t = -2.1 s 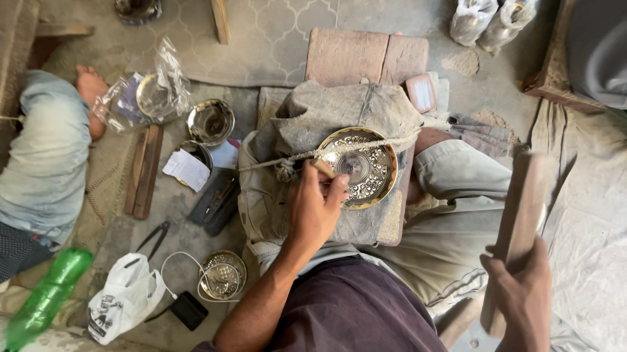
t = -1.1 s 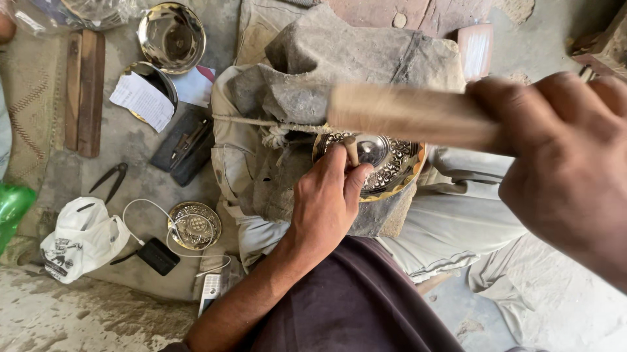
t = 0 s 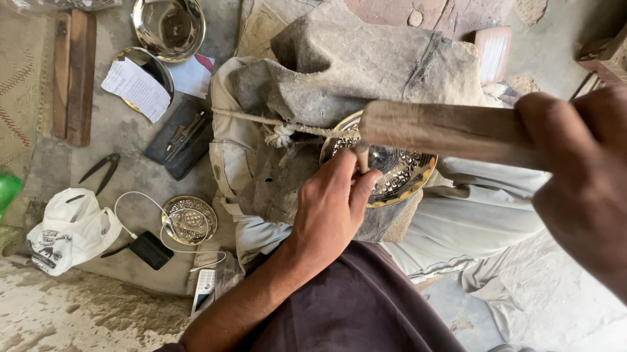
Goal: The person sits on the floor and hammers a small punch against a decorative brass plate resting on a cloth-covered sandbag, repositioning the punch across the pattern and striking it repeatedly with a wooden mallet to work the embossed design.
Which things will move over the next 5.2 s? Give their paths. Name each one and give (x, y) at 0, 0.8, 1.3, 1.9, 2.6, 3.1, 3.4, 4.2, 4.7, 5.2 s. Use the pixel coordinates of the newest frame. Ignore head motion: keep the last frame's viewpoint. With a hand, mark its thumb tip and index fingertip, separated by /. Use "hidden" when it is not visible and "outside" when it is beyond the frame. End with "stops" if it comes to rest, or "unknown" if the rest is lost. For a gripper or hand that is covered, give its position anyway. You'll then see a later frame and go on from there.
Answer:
wooden mallet bar: (480, 135) (582, 78) (578, 85) (484, 129) (569, 254) (594, 270) (531, 280) (585, 297) (539, 206) (530, 229)
small punch: (362, 158) (369, 155) (368, 156) (367, 154) (298, 162) (452, 185) (450, 227) (456, 208) (418, 171) (416, 181)
left hand: (378, 173)/(361, 172) (381, 173)/(365, 167) (381, 173)/(364, 169) (377, 171)/(363, 166) (314, 178)/(304, 158) (435, 208)/(457, 181) (431, 207)/(471, 216) (429, 202)/(464, 204) (416, 202)/(415, 169) (411, 207)/(414, 176)
right hand: (542, 138)/(525, 107) (538, 126)/(513, 93) (540, 134)/(514, 109) (548, 166)/(534, 115) (519, 261)/(541, 256) (520, 292)/(560, 287) (546, 309)/(594, 310) (536, 303)/(538, 310) (544, 257)/(547, 256) (544, 286)/(548, 285)

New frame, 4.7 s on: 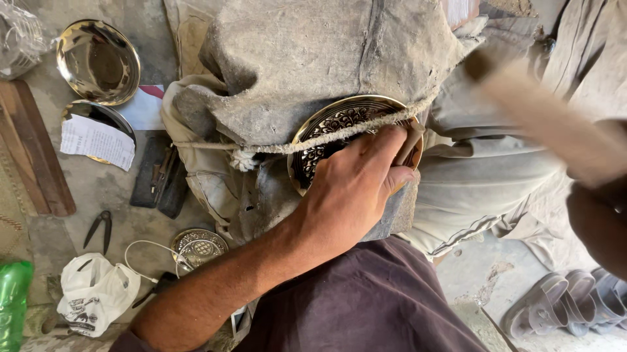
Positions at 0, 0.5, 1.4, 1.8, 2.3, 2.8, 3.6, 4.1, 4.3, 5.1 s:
wooden mallet bar: (554, 129) (549, 154) (550, 260) (537, 239) (520, 203) (503, 253) (508, 298) (510, 287) (510, 236) (425, 108)
small punch: (409, 143) (410, 153) (457, 226) (444, 196) (414, 172) (438, 218) (438, 238) (422, 202) (416, 189) (264, 118)
embossed brass plate: (353, 139) (353, 139) (353, 139) (353, 139) (353, 139) (353, 139) (353, 139) (353, 139) (353, 139) (352, 151)
left hand: (415, 177)/(405, 141) (412, 183)/(407, 149) (424, 210)/(467, 210) (406, 194)/(444, 186) (392, 185)/(408, 161) (394, 202)/(441, 203) (407, 221)/(433, 220) (386, 203)/(412, 193) (382, 205)/(397, 185) (277, 130)/(264, 99)
right hand: (571, 182)/(574, 180) (578, 211)/(582, 208) (525, 280)/(534, 277) (523, 263)/(531, 258) (528, 238)/(540, 232) (515, 272)/(528, 267) (480, 282)/(499, 278) (476, 270)/(484, 258) (478, 269)/(485, 253) (397, 156)/(428, 113)

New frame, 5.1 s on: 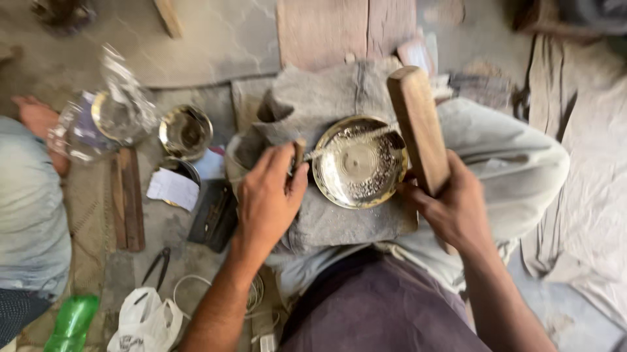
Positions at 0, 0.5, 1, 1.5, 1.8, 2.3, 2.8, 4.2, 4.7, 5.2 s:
wooden mallet bar: (423, 147) (440, 107) (591, 170) (547, 212) (626, 228) (604, 233) (588, 190) (546, 258) (574, 236) (556, 185)
small punch: (298, 156) (293, 149) (422, 155) (445, 195) (463, 203) (464, 199) (438, 181) (456, 226) (443, 205) (413, 192)
embossed brass plate: (359, 162) (365, 161) (364, 146) stops
left hand: (307, 165)/(298, 143) (307, 158)/(295, 142) (428, 176)/(424, 147) (437, 203)/(454, 181) (436, 198)/(470, 187) (433, 201)/(468, 187) (427, 200)/(434, 174) (421, 219)/(456, 212) (420, 220)/(441, 198) (411, 217)/(405, 197)
right hand: (407, 186)/(427, 151) (413, 137)/(434, 115) (521, 216)/(561, 188) (551, 230)/(584, 195) (558, 246)/(577, 232) (569, 253)/(573, 244) (571, 242)/(574, 237) (533, 276)/(537, 257) (530, 256)/(532, 233) (549, 246)/(543, 225)

